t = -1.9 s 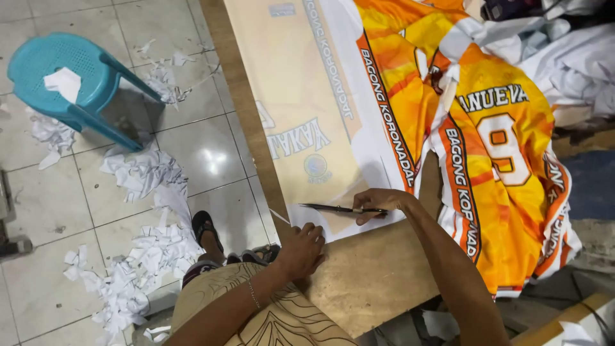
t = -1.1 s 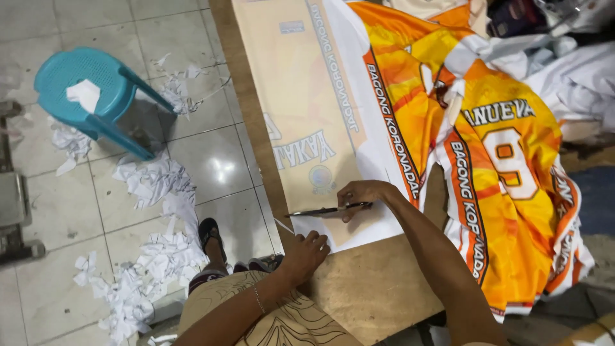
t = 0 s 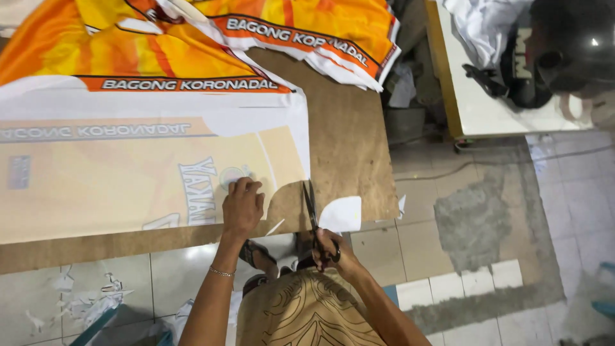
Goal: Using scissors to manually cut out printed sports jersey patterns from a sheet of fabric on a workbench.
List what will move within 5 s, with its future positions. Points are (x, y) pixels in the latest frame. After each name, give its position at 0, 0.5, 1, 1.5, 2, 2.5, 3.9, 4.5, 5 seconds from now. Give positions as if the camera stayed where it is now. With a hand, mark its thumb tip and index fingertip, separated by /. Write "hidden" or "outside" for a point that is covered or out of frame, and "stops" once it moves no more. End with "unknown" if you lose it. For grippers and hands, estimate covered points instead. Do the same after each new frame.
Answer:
black scissors: (315, 224) (315, 208) (315, 202) (313, 187) (309, 176) (304, 166) (313, 111) (297, 121) (280, 125)
left hand: (261, 196)/(259, 187) (279, 193)/(272, 180) (279, 191)/(273, 180) (284, 183)/(278, 173) (277, 184)/(278, 174) (276, 185)/(278, 174) (303, 173)/(298, 157) stops
right hand: (317, 228)/(313, 246) (306, 215)/(314, 221) (311, 220)/(319, 217) (317, 212)/(320, 202) (308, 198)/(315, 191) (305, 185)/(307, 179) (331, 122)/(320, 106) (313, 137)/(305, 120) (295, 139)/(289, 124)

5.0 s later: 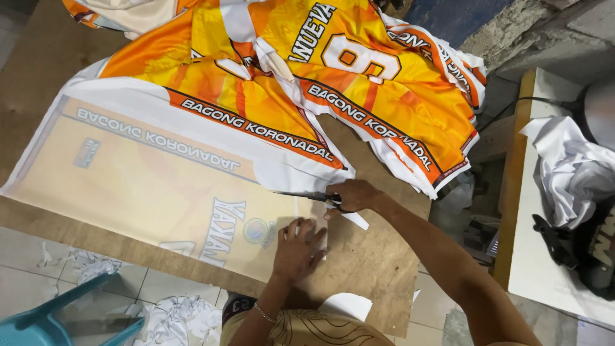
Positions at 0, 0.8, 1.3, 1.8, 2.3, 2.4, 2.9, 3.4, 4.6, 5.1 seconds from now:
black scissors: (317, 197) (296, 207) (273, 208) (253, 198) (272, 191) (277, 189) (271, 165) (266, 164) (220, 149) (185, 138)
left hand: (324, 253)/(325, 231) (251, 212)/(251, 202) (229, 199)/(230, 187) (226, 199)/(229, 186) (228, 199)/(232, 187) (229, 199)/(232, 187) (232, 201)/(233, 186) (231, 201)/(233, 185) (179, 181)/(181, 169) (179, 185)/(180, 169)
right hand: (326, 219)/(327, 198) (292, 233)/(309, 218) (263, 227)/(283, 224) (232, 211)/(253, 213) (261, 215)/(290, 199) (268, 210)/(296, 192) (273, 183)/(282, 174) (266, 183)/(279, 171) (220, 173)/(235, 154) (178, 162)/(201, 145)

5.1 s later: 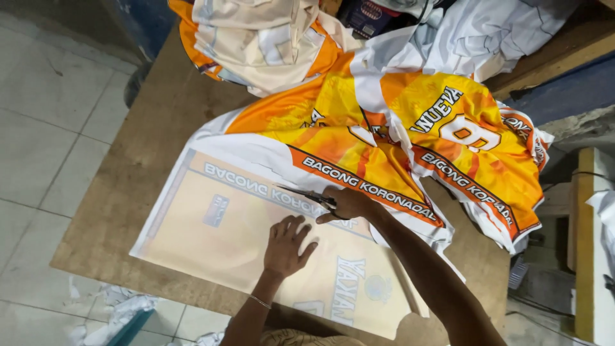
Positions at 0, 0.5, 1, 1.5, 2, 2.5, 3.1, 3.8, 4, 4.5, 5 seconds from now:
black scissors: (313, 196) (289, 187) (268, 178) (251, 174) (243, 169) (235, 162) (249, 159) (333, 233) (346, 252) (396, 261) (222, 325)
orange jersey sheet printed ZURITA 22: (341, 142) (341, 142) (341, 142) (341, 142) (341, 142) (341, 142) (341, 142) (363, 151) (358, 154) stops
left hand: (316, 244)/(309, 226) (316, 244)/(308, 230) (313, 243)/(306, 230) (310, 244)/(303, 231) (305, 239)/(301, 228) (307, 241)/(300, 229) (306, 243)/(304, 230) (318, 103)/(313, 99) (278, 151)/(273, 136) (211, 254)/(206, 237) (191, 251)/(181, 240)
right hand: (315, 222)/(322, 201) (295, 214)/(307, 195) (273, 203)/(288, 186) (256, 200)/(271, 181) (245, 194)/(263, 174) (240, 187)/(257, 171) (241, 179)/(264, 159) (338, 234)/(348, 227) (344, 263)/(348, 262) (389, 277)/(401, 274) outside

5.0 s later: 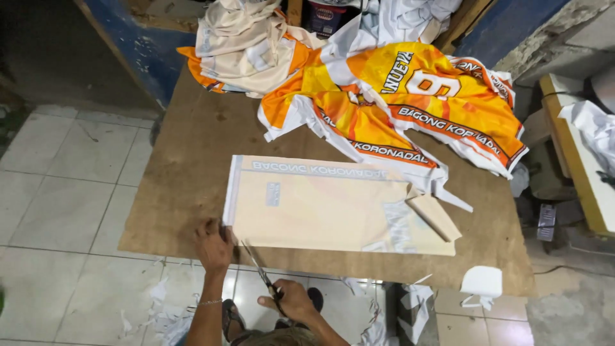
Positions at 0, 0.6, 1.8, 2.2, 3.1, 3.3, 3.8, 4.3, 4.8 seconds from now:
black scissors: (264, 277) (222, 277) (224, 249) (231, 231) (226, 195) (228, 188) (234, 184) (254, 180) (278, 155)
long white fabric strip: hidden (227, 199) (226, 202) (227, 196) (225, 202) (225, 204) (229, 209) (233, 209) (236, 242)
left hand: (227, 228)/(218, 221) (221, 243)/(216, 226) (220, 249)/(216, 229) (219, 250)/(216, 230) (219, 249)/(212, 233) (219, 250)/(212, 234) (221, 252)/(216, 238) (232, 249)/(226, 244) (217, 284)/(230, 272)
right hand: (258, 299)/(274, 300) (208, 284)/(220, 287) (208, 253)/(224, 262) (216, 233)/(237, 244) (216, 193)/(222, 212) (220, 180)/(223, 202) (224, 180)/(237, 197) (246, 171)/(254, 188) (266, 165)/(286, 172)

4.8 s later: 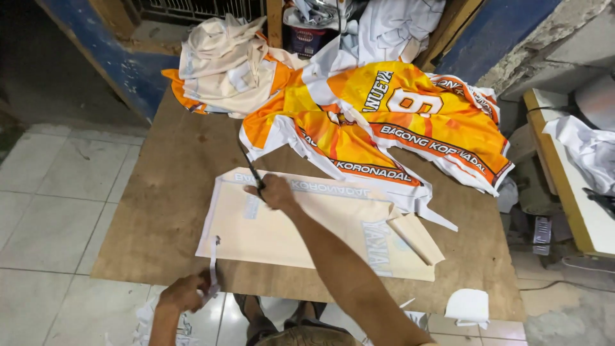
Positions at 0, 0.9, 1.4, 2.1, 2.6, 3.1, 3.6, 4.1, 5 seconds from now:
black scissors: (255, 175) (512, 311) (396, 278) (497, 298) (487, 240) (466, 249) (458, 233) (470, 225) (470, 225)
folded pale peach jersey panel: (322, 226) (320, 223) (306, 84) (225, 57) stops
orange jersey sheet printed ZURITA 22: (332, 142) (332, 142) (332, 142) (332, 142) (332, 142) (332, 142) (332, 142) (332, 142) (304, 178)
left hand: (192, 309)/(207, 296) (328, 240)/(310, 211) (281, 78)/(273, 69) (422, 313)/(421, 301) (400, 265)/(406, 250) (390, 232)/(390, 221) (239, 289)/(216, 280) (293, 187)/(285, 171) (205, 239)/(183, 230)
right hand: (242, 186)/(264, 192) (482, 319)/(494, 332) (383, 299)/(394, 296) (468, 301)/(481, 309) (456, 252)/(470, 249) (444, 263)/(456, 262) (455, 249)/(459, 246) (455, 288)/(468, 278) (435, 276)/(456, 269)

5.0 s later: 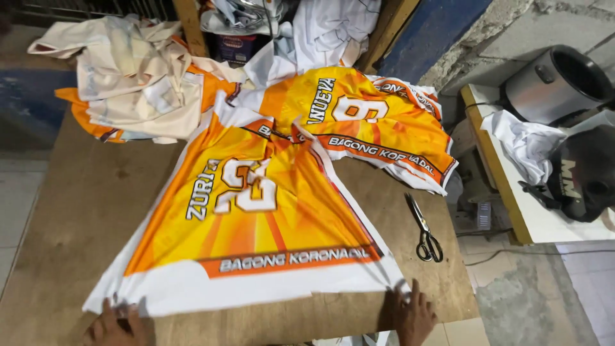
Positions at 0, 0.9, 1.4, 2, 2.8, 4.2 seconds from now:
orange jersey sheet printed ZURITA 22: (250, 207) (306, 341) outside (252, 192) (269, 217) (265, 297)
left hand: (136, 303)/(105, 297) (308, 322)/(288, 296) outside/(47, 339) (184, 239)/(171, 218) (135, 258)/(119, 256) (198, 295)/(186, 284)
right hand: (396, 288)/(414, 277) (390, 263)/(393, 247) (535, 255)/(535, 263) (353, 253)/(357, 235) (410, 257)/(414, 251) (369, 274)/(371, 268)

